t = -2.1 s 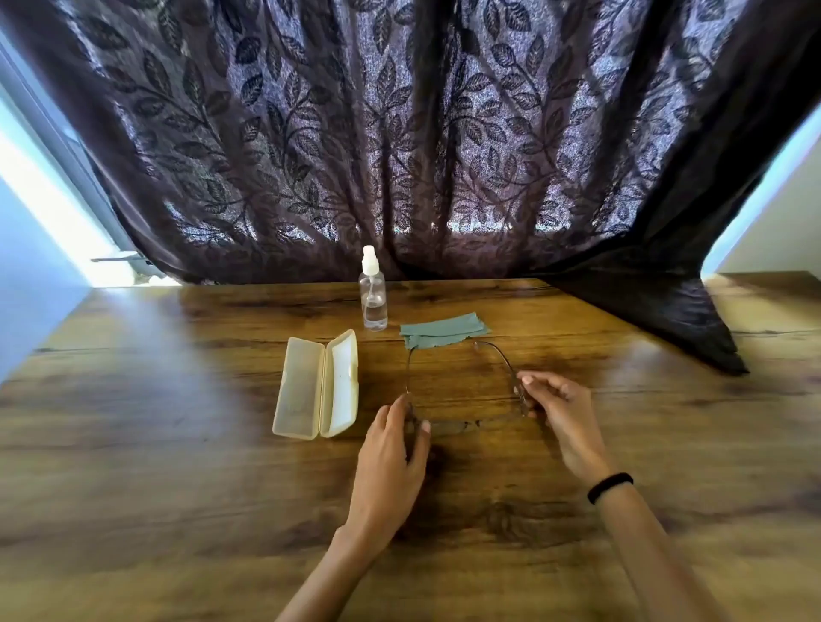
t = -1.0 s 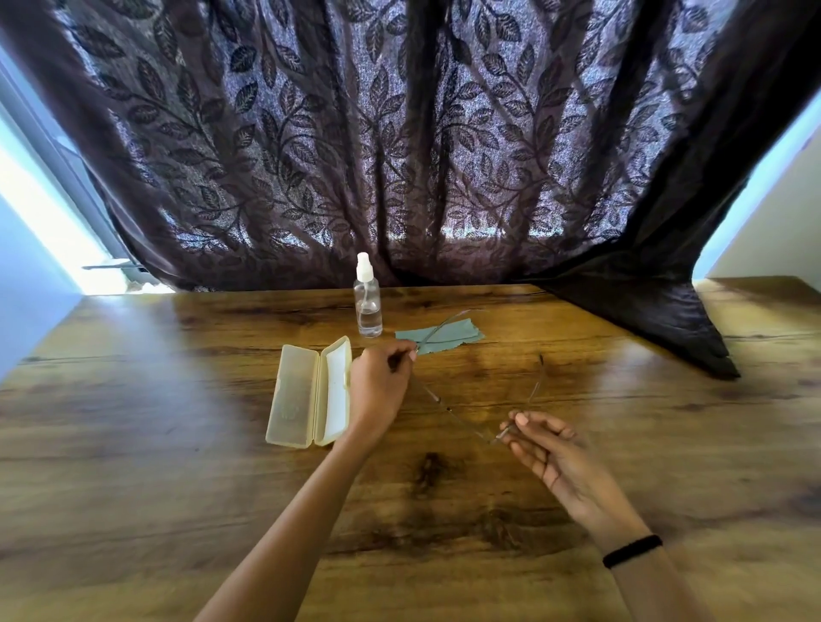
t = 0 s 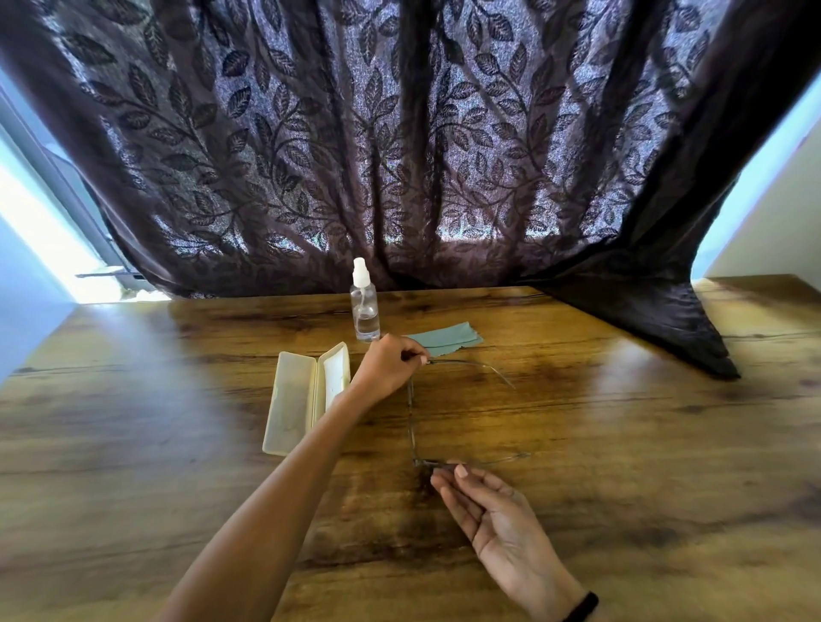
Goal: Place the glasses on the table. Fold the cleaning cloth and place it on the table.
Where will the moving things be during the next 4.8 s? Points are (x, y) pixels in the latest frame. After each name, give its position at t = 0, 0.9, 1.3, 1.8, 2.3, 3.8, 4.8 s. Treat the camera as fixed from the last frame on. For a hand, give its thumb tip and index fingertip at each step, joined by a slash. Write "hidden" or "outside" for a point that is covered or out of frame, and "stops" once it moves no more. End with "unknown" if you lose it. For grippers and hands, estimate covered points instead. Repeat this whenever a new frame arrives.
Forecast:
clear-framed eyeglasses: (414, 414) (411, 381) (412, 390) (437, 374) stops
teal cleaning cloth: (445, 340) (445, 340) (445, 340) (445, 340) (445, 340) (451, 346) (465, 323)
left hand: (423, 357)/(426, 352) (475, 422)/(476, 409) (450, 454)/(468, 443) (389, 420)/(408, 415) (387, 340)/(400, 329) (475, 325)/(452, 317) (469, 312)/(463, 305)
right hand: (451, 474)/(443, 469) (478, 354)/(473, 348) (457, 353)/(457, 357) (492, 403)/(500, 405) (496, 343)/(495, 343) (461, 308)/(459, 307) (460, 292)/(457, 290)

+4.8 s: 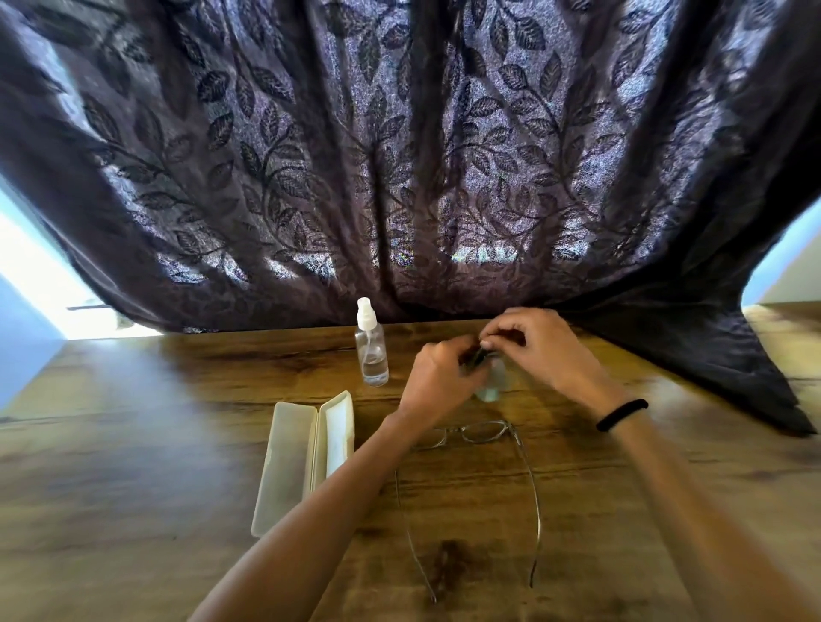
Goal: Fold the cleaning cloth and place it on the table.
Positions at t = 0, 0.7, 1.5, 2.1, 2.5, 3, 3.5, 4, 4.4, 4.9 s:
teal cleaning cloth: (486, 372) (486, 370) (470, 384) (451, 383) (450, 382) (460, 372) (456, 373) (453, 376) (449, 377) (448, 381)
left hand: (492, 359)/(484, 350) (457, 349)/(455, 342) (431, 361)/(436, 334) (422, 381)/(439, 352) (436, 411)/(440, 377) (438, 367)/(440, 364) (446, 365)/(429, 354) (434, 371)/(437, 359) (429, 367)/(426, 357) (369, 352)/(346, 321)
right hand: (481, 338)/(478, 335) (522, 331)/(516, 333) (482, 354)/(481, 347) (477, 354)/(468, 354) (470, 406)/(461, 389) (471, 367)/(472, 372) (461, 361)/(465, 358) (460, 370)/(465, 361) (455, 348)/(461, 341) (358, 352)/(368, 316)

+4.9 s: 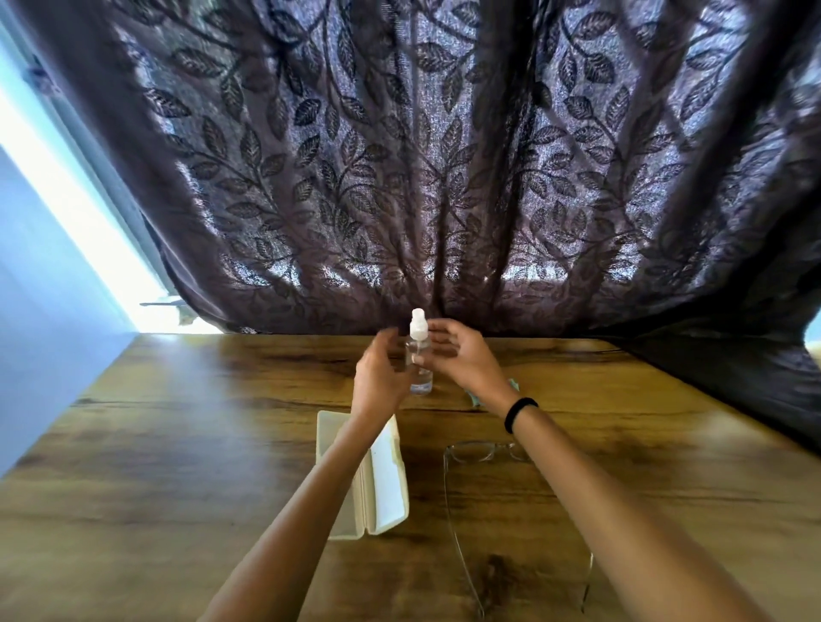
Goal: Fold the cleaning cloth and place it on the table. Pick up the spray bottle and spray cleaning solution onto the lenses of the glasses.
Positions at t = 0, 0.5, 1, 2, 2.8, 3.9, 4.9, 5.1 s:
clear-framed eyeglasses: (498, 448) (498, 448) (504, 446) (498, 313) (507, 325) (505, 343) (515, 355) (514, 356)
clear spray bottle with white nozzle: (419, 355) (479, 354) (612, 492) (674, 548) (649, 480) (690, 520) outside outside
left hand: (419, 363)/(398, 331) (461, 378)/(460, 340) (450, 495)/(488, 468) (423, 333)/(428, 315) (423, 335)/(433, 310) (428, 350)/(440, 330) (420, 347)/(430, 328) (422, 344)/(434, 328)
right hand: (411, 361)/(421, 328) (468, 353)/(481, 316) (629, 464)/(613, 426) (566, 440)/(633, 342) (557, 392)/(598, 317) (612, 454)/(673, 410) (610, 353)/(614, 326) (600, 355)/(601, 334)

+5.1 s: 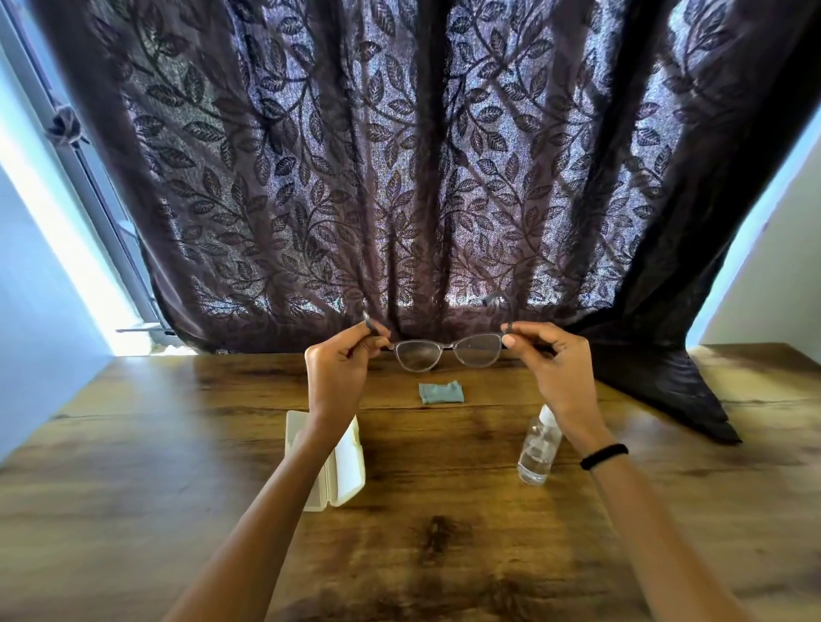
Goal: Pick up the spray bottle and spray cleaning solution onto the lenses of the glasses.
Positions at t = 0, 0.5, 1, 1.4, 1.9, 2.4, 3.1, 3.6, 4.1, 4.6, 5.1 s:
clear-framed eyeglasses: (448, 349) (460, 350) (455, 352) (427, 346) (443, 339) (440, 342) (438, 346) (440, 344) (439, 342) stops
clear spray bottle with white nozzle: (540, 446) (540, 446) (540, 446) (540, 446) (540, 446) (525, 414) (512, 381) (535, 394) (555, 393) (572, 432) (568, 444)
left hand: (373, 336)/(381, 322) (381, 327)/(364, 285) (439, 364)/(455, 334) (405, 343)/(410, 331) (392, 348)/(382, 327) (390, 352)/(386, 335) (389, 356)/(386, 339) (391, 354)/(385, 338) (389, 355)/(381, 337) stops
right hand: (503, 337)/(503, 323) (487, 338)/(491, 333) (464, 357)/(468, 348) (466, 347)/(484, 325) (519, 409)/(548, 356) (500, 410)/(531, 356) (489, 352)/(508, 304) (513, 360)/(527, 325) (535, 360)/(587, 312) (552, 410)/(597, 365) (545, 431)/(589, 386)

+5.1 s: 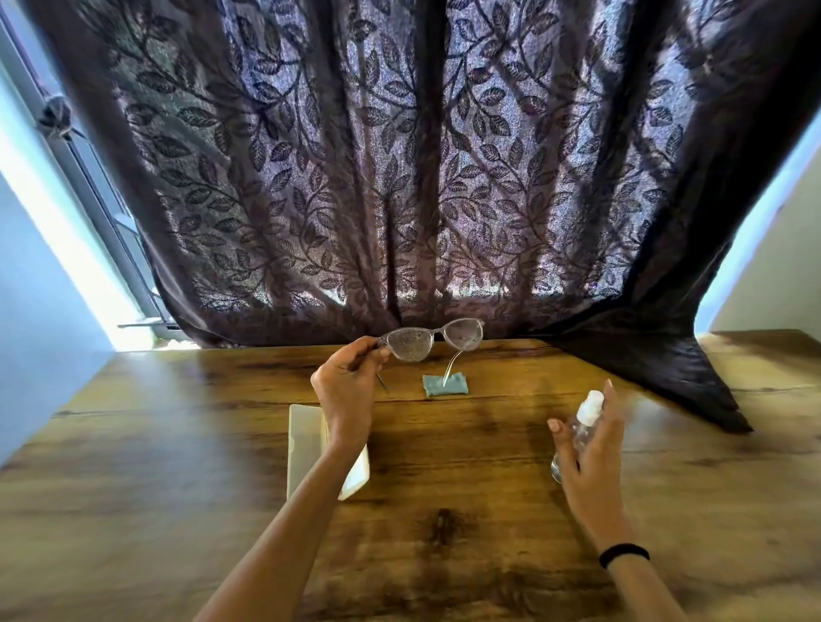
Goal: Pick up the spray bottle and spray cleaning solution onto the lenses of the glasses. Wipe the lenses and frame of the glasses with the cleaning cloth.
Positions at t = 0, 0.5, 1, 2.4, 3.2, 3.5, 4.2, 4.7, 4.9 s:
clear-framed eyeglasses: (437, 335) (435, 331) (422, 322) (435, 326) (435, 322) (440, 322) (443, 331) (440, 303) (443, 303)
teal cleaning cloth: (445, 385) (445, 385) (439, 382) (412, 338) (414, 325) (413, 330) (404, 327) (417, 312) (403, 311)
left hand: (388, 350)/(381, 333) (387, 348)/(384, 333) (372, 343)/(366, 326) (389, 344)/(393, 327) (401, 330)/(408, 329) (393, 327)/(402, 337) (388, 328)/(393, 330) (391, 309)/(390, 315) (402, 315)/(395, 316)
right hand: (553, 424)/(598, 377) (535, 369)/(549, 356) (444, 391)/(442, 382) (416, 329)/(416, 314) (414, 335)/(414, 313) (418, 339)/(414, 316) (400, 351)/(392, 326) (425, 323)/(418, 301) (394, 333)/(387, 309)

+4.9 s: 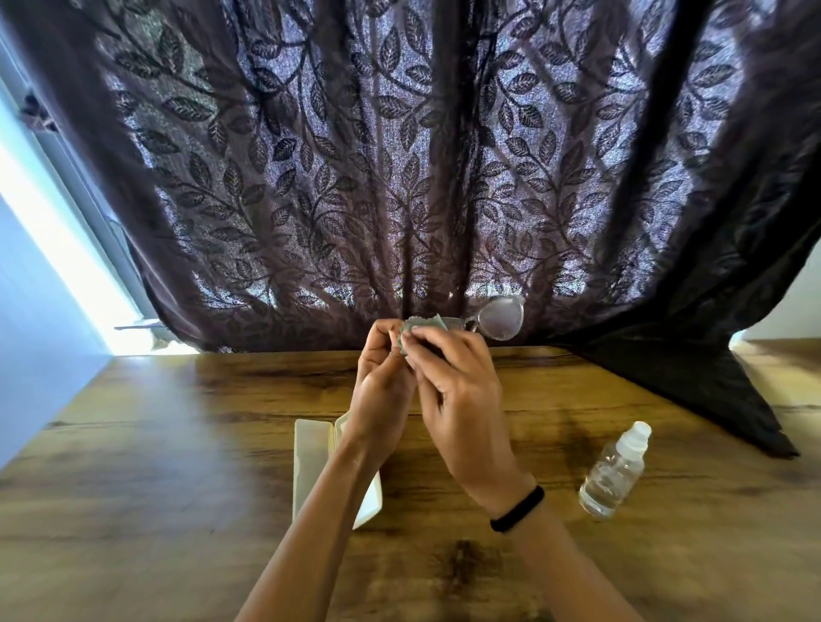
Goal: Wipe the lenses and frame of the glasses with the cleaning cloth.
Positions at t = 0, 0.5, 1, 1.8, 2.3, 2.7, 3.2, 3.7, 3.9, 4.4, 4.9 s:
clear-framed eyeglasses: (470, 322) (472, 307) (471, 315) (467, 316) (467, 319) (472, 323) (467, 324) (463, 311) (465, 310) (447, 325) (437, 329)
teal cleaning cloth: (423, 330) (440, 313) (458, 314) (511, 327) (500, 310) (505, 310) (516, 332) (507, 340) (483, 349) (496, 447) (502, 450)
left hand: (423, 335)/(414, 334) (409, 324)/(413, 325) (404, 323)/(411, 324) (400, 320)/(403, 324) (404, 325)/(405, 329) (409, 329)/(407, 330) (404, 326)/(401, 330) (403, 320)/(400, 320) (407, 318)/(401, 318) (387, 329)/(384, 331) (374, 331)/(378, 331)
right hand: (414, 354)/(405, 326) (435, 347)/(425, 311) (460, 342)/(448, 312) (527, 313)/(530, 292) (489, 327)/(485, 300) (494, 318)/(494, 292) (521, 312)/(520, 288) (514, 326)/(516, 303) (483, 348)/(484, 320) (495, 429)/(493, 409) (487, 348)/(493, 323)

